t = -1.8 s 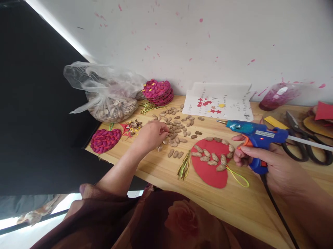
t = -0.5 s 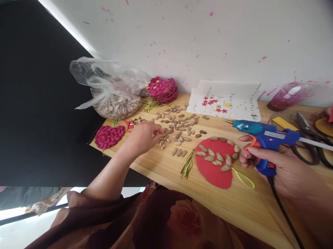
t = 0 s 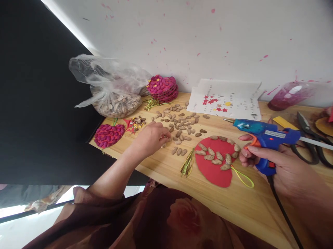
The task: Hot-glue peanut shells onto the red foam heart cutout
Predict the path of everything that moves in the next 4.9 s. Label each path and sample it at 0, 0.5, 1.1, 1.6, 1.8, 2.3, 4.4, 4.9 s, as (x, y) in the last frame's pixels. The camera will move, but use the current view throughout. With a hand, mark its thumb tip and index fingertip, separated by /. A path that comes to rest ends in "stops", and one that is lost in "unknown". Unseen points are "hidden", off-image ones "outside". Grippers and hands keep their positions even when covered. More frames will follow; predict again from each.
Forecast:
blue hot glue gun: (267, 134) (266, 135) (267, 134) (269, 135) (269, 136) (269, 135) hidden (253, 147)
peanut shell: hidden hidden (176, 138) (208, 140) (208, 140) (185, 129) hidden hidden
left hand: (168, 138)/(169, 139) (170, 137)/(171, 138) (174, 136)/(175, 138) (204, 139)/(205, 139) (204, 138)/(204, 138) (185, 129)/(181, 133) (153, 123)/(155, 124) (160, 119)/(162, 120)

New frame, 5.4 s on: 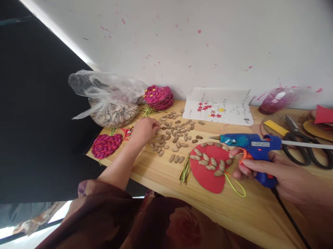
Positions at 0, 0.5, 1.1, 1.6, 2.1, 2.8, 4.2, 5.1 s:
blue hot glue gun: (254, 145) (259, 141) (259, 142) (258, 141) (259, 142) (257, 142) (289, 152) (282, 152)
peanut shell: (159, 127) (188, 138) (198, 146) (199, 145) (199, 145) (202, 144) (220, 127) (219, 132)
left hand: (156, 127)/(157, 128) (184, 138)/(183, 139) (196, 144)/(196, 146) (195, 143)/(196, 146) (198, 144)/(197, 145) (201, 142)/(201, 144) (222, 129)/(209, 135) (221, 133)/(211, 137)
right hand: (240, 159)/(242, 162) (244, 152)/(238, 148) (243, 155)/(237, 149) (243, 154)/(237, 150) (243, 156)/(237, 150) (242, 155)/(237, 151) (268, 157)/(253, 163) (262, 158)/(250, 166)

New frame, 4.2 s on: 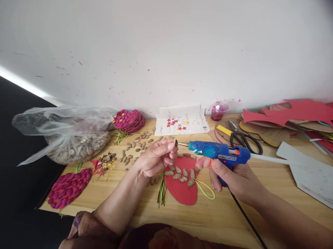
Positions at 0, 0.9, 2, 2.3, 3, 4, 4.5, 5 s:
blue hot glue gun: (221, 154) (219, 154) (220, 153) (219, 153) (217, 156) (216, 155) (213, 153) (207, 149)
peanut shell: (176, 143) (176, 147) (177, 148) (177, 148) (173, 145) (173, 145) (170, 142) (174, 157)
left hand: (176, 146)/(170, 152) (176, 149)/(173, 152) (176, 149)/(171, 154) (176, 150)/(172, 155) (173, 147)/(170, 151) (173, 148)/(168, 152) (170, 145)/(168, 148) (172, 158)/(172, 157)
right hand: (209, 162)/(205, 169) (208, 163)/(205, 171) (206, 162)/(205, 169) (206, 162)/(204, 168) (204, 165)/(202, 171) (204, 164)/(204, 172) (202, 159)/(202, 166) (199, 152)/(199, 163)

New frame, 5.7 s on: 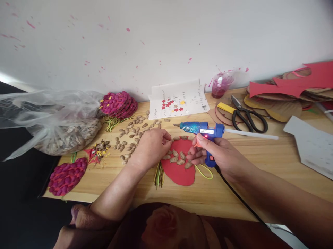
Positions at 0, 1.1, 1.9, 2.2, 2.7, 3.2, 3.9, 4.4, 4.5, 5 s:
blue hot glue gun: (204, 131) (204, 132) (204, 132) (203, 132) (204, 132) (204, 133) (208, 129) (208, 140) stops
peanut shell: (171, 141) (171, 142) (171, 141) (171, 141) (167, 143) (169, 144) (165, 137) (163, 137) stops
left hand: (167, 142)/(170, 142) (167, 140)/(169, 141) (168, 140)/(169, 142) (168, 140)/(169, 143) (163, 138)/(166, 139) (165, 145)/(167, 147) (166, 138)/(163, 139) (161, 138)/(159, 141) (162, 137)/(160, 140) (164, 138)/(163, 139)
right hand: (194, 135)/(194, 145) (192, 134)/(193, 145) (192, 134)/(194, 145) (192, 135)/(194, 146) (193, 135)/(195, 146) (193, 136)/(195, 146) (199, 135)/(197, 147) (198, 146)/(197, 161) (197, 147)/(196, 162) (196, 148)/(195, 163)

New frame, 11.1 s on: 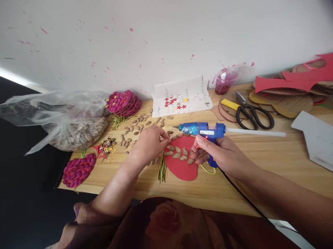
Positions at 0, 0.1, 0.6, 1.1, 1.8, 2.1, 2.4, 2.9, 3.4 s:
left hand: (166, 140)/(168, 142) (166, 140)/(168, 142) (167, 139)/(168, 142) (167, 139)/(168, 141) (167, 141)/(168, 142) (167, 141)/(168, 144) (167, 141)/(168, 144) (166, 140)/(168, 142) (162, 153)/(171, 142)

